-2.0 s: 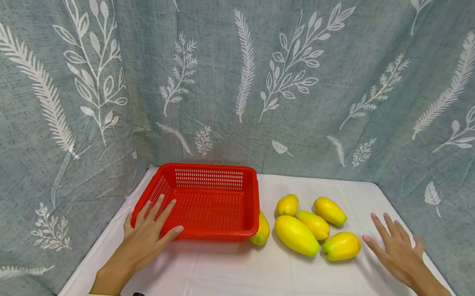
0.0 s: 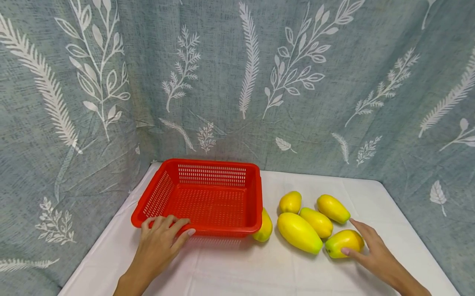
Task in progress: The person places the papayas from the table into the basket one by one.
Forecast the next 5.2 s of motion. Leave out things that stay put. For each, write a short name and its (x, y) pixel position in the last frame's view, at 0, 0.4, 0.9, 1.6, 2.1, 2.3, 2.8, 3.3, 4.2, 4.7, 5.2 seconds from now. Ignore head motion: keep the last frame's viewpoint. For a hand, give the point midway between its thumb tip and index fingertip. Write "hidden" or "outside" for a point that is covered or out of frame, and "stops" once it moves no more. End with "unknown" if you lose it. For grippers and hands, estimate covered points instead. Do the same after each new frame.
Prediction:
yellow papaya with green tip: (344, 244) (343, 244) (342, 246) (344, 245) (341, 236) (337, 233) (316, 224) (294, 218) (249, 206) (229, 203) (214, 202)
right hand: (333, 230) (326, 235) (324, 242) (326, 240) (323, 232) (319, 228) (300, 221) (279, 215) (236, 204) (216, 199) (202, 200)

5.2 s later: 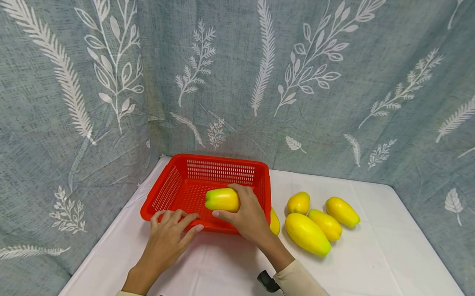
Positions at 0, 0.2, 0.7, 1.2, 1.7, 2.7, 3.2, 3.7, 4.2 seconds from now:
yellow papaya with green tip: (223, 200) (218, 201) (213, 206) (202, 209) stops
right hand: (212, 197) (208, 197) (204, 196) (207, 195) (214, 194) (258, 188) (281, 191) (296, 200) (300, 207)

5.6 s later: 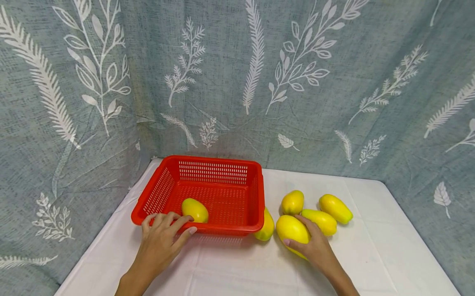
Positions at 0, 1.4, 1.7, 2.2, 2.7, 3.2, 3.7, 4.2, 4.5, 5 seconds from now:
large yellow papaya: (295, 237) (298, 231) (301, 227) (300, 221) (295, 216) (283, 211) (269, 207) (250, 204) (238, 201) (225, 196)
right hand: (279, 223) (283, 219) (286, 215) (285, 211) (280, 208) (269, 205) (256, 202) (238, 199) (226, 196) (214, 191)

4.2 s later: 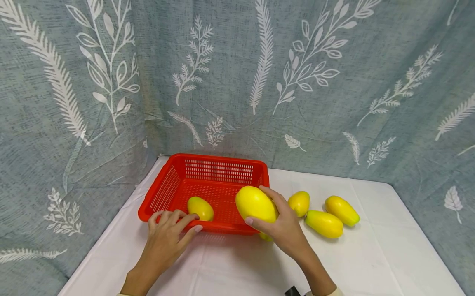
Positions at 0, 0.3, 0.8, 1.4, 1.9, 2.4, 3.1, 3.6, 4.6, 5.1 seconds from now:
large yellow papaya: (258, 207) (245, 205) (233, 199) (239, 198) stops
right hand: (244, 200) (232, 197) (220, 191) (216, 188) (221, 191) (227, 192) (255, 193) (281, 198) (323, 209) (328, 215)

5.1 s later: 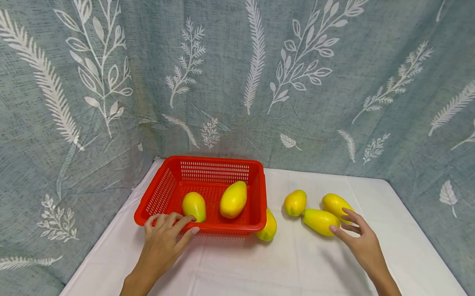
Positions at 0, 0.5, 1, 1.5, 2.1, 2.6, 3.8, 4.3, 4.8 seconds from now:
oblong yellow papaya: (321, 222) (321, 222) (321, 222) (319, 223) (317, 225) (318, 225) (314, 213) (305, 210) (286, 206)
right hand: (324, 214) (323, 213) (316, 211) (308, 212) (301, 216) (301, 216) (298, 205) (289, 202) (271, 201)

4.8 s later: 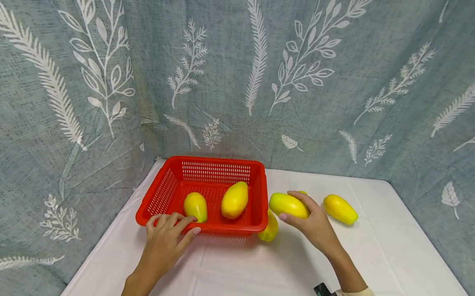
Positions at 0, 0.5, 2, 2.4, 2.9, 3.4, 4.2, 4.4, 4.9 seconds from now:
oblong yellow papaya: (289, 206) (267, 208) (224, 214) (219, 213) stops
right hand: (273, 201) (251, 203) (215, 200) (219, 200) (228, 199) (246, 197) (288, 200) (299, 201) (322, 208)

